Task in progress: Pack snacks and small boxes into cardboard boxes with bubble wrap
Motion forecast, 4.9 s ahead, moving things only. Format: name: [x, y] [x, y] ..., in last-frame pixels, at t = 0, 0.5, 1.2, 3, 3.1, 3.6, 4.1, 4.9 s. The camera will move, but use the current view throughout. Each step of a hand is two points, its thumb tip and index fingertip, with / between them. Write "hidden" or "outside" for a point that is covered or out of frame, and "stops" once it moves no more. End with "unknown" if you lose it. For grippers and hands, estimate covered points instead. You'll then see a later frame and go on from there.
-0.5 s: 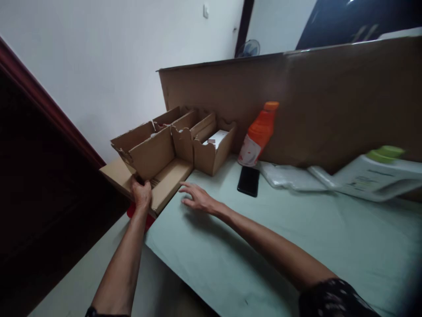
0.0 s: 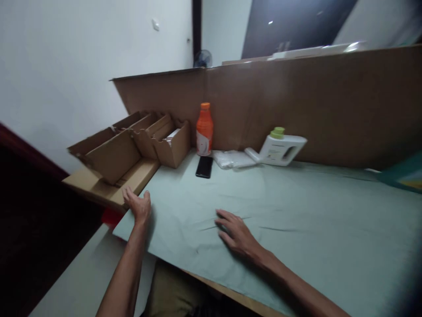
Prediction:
cardboard box of red snack packets: hidden hidden hidden [294, 215] [294, 215] [301, 201] [304, 208] [294, 197]
long bubble wrap strip: [228, 159] [228, 159] [228, 159] [228, 159] [228, 159] [228, 159] [230, 160] [229, 235]
left hand: [144, 190]/[126, 184] [122, 177]/[108, 170] [158, 189]/[146, 176] [236, 234]/[223, 205] [237, 233]/[226, 206] [242, 215]/[247, 195] [235, 164]/[239, 161] [215, 269]/[226, 263]
right hand: [221, 231]/[212, 223] [230, 233]/[225, 224] [231, 234]/[224, 226] [417, 263]/[405, 247] [368, 262]/[361, 248] [314, 233]/[315, 229] [309, 235]/[310, 236] [302, 230]/[310, 226]

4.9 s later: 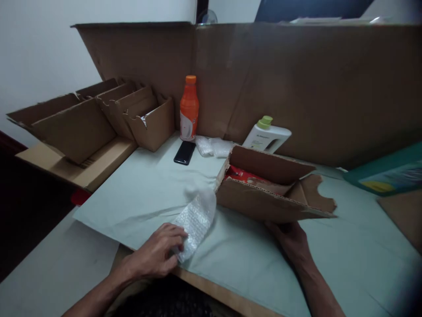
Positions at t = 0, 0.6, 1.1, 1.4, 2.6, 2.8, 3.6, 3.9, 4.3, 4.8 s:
cardboard box of red snack packets: [267, 189] [256, 181] [241, 171] [241, 171] [241, 171] [243, 171] [241, 170] stops
long bubble wrap strip: [194, 222] [200, 233] [200, 233] [198, 232] [232, 223] [223, 221] [223, 221] [226, 228] [223, 234] [218, 230]
left hand: [173, 254]/[184, 248] [221, 197]/[218, 172] [178, 216]/[177, 201] [174, 231]/[175, 230] [197, 215]/[200, 198] [211, 187]/[205, 167] unknown
right hand: [266, 220]/[275, 217] [262, 212]/[266, 205] [245, 233]/[244, 212] [226, 224]/[217, 219] [284, 242]/[282, 232] [263, 208]/[268, 194] [261, 211]/[263, 201] [268, 233]/[270, 233] [269, 249]/[275, 235] [218, 237]/[215, 218]

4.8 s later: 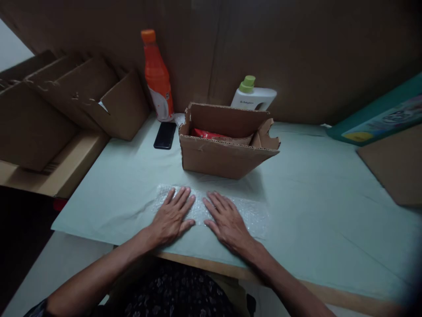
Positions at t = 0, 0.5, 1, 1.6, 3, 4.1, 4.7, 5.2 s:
long bubble wrap strip: [208, 210] [208, 209] [216, 232] [202, 259] [205, 222] [199, 235] [221, 232] [269, 129]
left hand: [194, 219]/[195, 196] [165, 202]/[162, 191] [177, 195]/[181, 176] [204, 209]/[212, 194] [193, 232]/[198, 218] [192, 240]/[192, 222] [200, 187]/[197, 162] [195, 164]/[203, 164]
right hand: [210, 215]/[205, 198] [254, 211]/[257, 201] [249, 277]/[243, 241] outside/[201, 293] [218, 244]/[218, 233] [212, 238]/[207, 230] [231, 233]/[231, 234] [283, 139]/[286, 134]

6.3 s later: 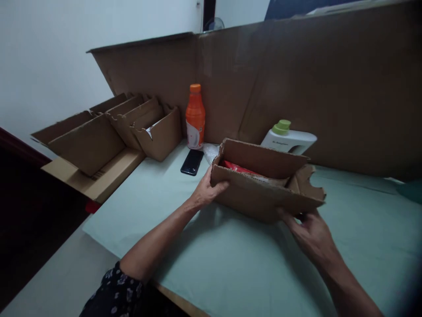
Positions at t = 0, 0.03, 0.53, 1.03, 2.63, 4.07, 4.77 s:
cardboard box of red snack packets: [260, 180] [260, 181] [221, 197] [231, 205] [105, 155] stops
cardboard box of white and purple packs: hidden hidden hidden hidden hidden [335, 254] [240, 205]
long bubble wrap strip: hidden hidden [221, 206] [226, 214] hidden hidden hidden
left hand: [232, 182]/[223, 162] [233, 181]/[225, 163] [185, 218]/[171, 189] [187, 228]/[179, 203] [134, 192]/[120, 182] [209, 247]/[200, 215] [199, 219]/[198, 201]
right hand: [279, 209]/[285, 205] [277, 207]/[282, 205] [245, 226]/[248, 214] [252, 233]/[259, 228] [151, 191]/[148, 186] outside unknown

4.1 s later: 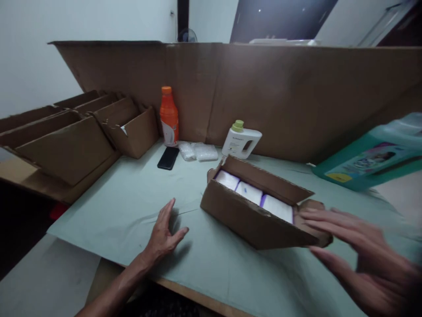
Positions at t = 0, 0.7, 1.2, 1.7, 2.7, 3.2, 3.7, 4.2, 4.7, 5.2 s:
cardboard box of white and purple packs: [257, 204] [204, 184] [206, 189] [200, 184] [210, 163] stops
folded bubble wrap strip: [207, 152] [207, 152] [206, 147] [270, 201] [244, 198] [220, 218] [200, 228] [194, 225] [192, 226] [193, 230]
left hand: [181, 225]/[174, 200] [173, 203]/[173, 189] [171, 203]/[171, 199] [170, 203]/[169, 196] [183, 191]/[173, 175] [195, 234]/[199, 223] [181, 231]/[186, 228] [153, 222]/[153, 209] [188, 233]/[183, 213] [167, 231]/[172, 215]

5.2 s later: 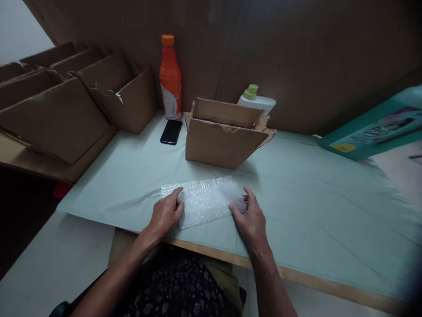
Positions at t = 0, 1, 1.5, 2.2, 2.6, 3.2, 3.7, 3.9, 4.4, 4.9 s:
folded bubble wrap strip: [204, 202] [193, 199] [195, 212] [194, 208] [192, 214] [193, 207] [192, 214] [192, 206] [195, 198] [192, 204]
left hand: [180, 204]/[182, 189] [162, 192]/[162, 180] [177, 219]/[181, 201] [168, 226]/[186, 212] [152, 238]/[175, 220] [169, 244]/[178, 218] [171, 241]/[183, 223] [175, 242]/[182, 218] [184, 216]/[182, 194] [181, 228]/[189, 209]
right hand: [233, 203]/[244, 189] [229, 194]/[239, 184] [221, 178]/[216, 165] [200, 254]/[183, 235] [202, 252]/[186, 232] [199, 242]/[188, 234] [196, 244]/[187, 239] [197, 237]/[189, 233] [206, 229]/[208, 216] [199, 228]/[192, 220]

